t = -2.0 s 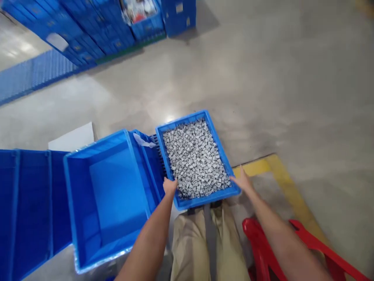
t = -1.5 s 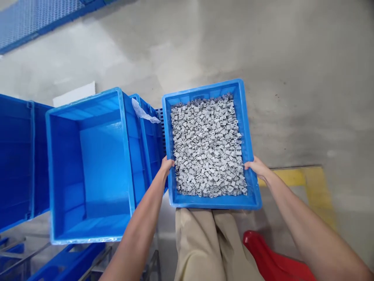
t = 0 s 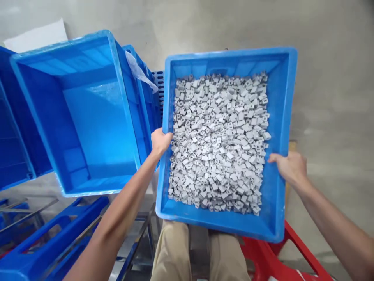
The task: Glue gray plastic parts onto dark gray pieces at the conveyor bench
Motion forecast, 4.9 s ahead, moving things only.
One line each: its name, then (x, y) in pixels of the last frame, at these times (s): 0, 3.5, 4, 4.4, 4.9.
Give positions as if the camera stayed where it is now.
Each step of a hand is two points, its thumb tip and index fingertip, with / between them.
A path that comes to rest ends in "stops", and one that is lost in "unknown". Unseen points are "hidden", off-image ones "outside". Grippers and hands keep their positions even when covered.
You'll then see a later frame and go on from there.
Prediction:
blue bin of light gray plastic parts: (221, 143) hidden outside outside outside
left hand: (169, 135)/(170, 136) outside outside outside outside

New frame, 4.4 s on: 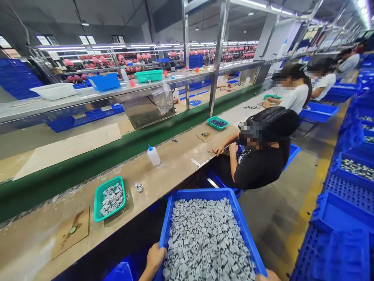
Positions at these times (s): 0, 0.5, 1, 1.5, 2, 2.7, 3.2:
blue bin of light gray plastic parts: (206, 240) (197, 241) (194, 242) (193, 241) (193, 228) (197, 222) (200, 213)
left hand: (167, 246)/(165, 255) (155, 249)/(156, 254) (154, 250)/(156, 254) (156, 243)/(157, 246) (158, 234)/(159, 236) (163, 225)/(162, 226) (166, 219)/(166, 221)

